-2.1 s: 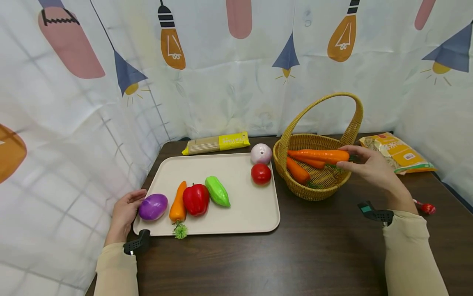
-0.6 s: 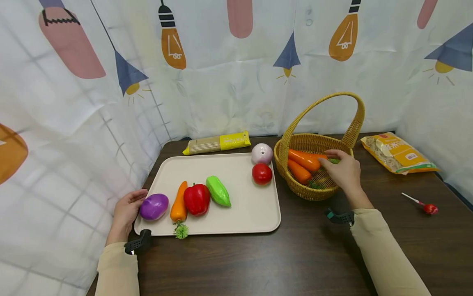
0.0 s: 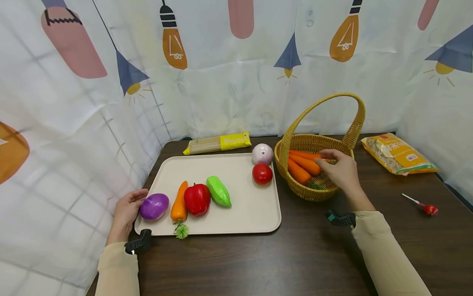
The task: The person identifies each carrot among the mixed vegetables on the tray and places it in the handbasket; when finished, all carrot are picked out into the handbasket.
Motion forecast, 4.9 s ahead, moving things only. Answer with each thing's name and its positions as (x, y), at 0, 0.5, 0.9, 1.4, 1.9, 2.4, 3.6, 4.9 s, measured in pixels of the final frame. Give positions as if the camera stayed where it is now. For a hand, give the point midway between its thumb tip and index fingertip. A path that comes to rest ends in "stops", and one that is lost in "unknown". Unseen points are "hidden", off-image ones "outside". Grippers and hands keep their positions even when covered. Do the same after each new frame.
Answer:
red bell pepper: (197, 199) (197, 199) (197, 199) (197, 199) (197, 199) (197, 199) (196, 188) (200, 183)
right hand: (313, 156) (299, 161) (282, 170) (253, 191) (213, 203) (183, 216) (164, 210) (168, 210)

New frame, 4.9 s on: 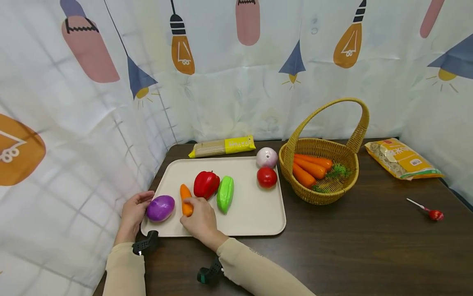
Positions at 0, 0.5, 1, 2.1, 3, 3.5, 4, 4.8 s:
orange carrot with green top: (186, 201) (191, 203) (195, 198) (257, 171) (302, 154) (319, 154) (330, 153) (326, 151)
right hand: (174, 211) (183, 210) (194, 203) (263, 170) (313, 148) (332, 146) (344, 146) (332, 148)

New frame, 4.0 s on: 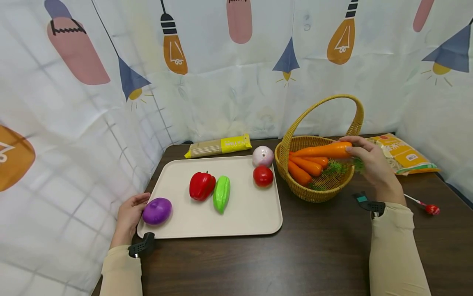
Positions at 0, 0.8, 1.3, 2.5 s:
right hand: (338, 143) (328, 145) (329, 147) (334, 135)

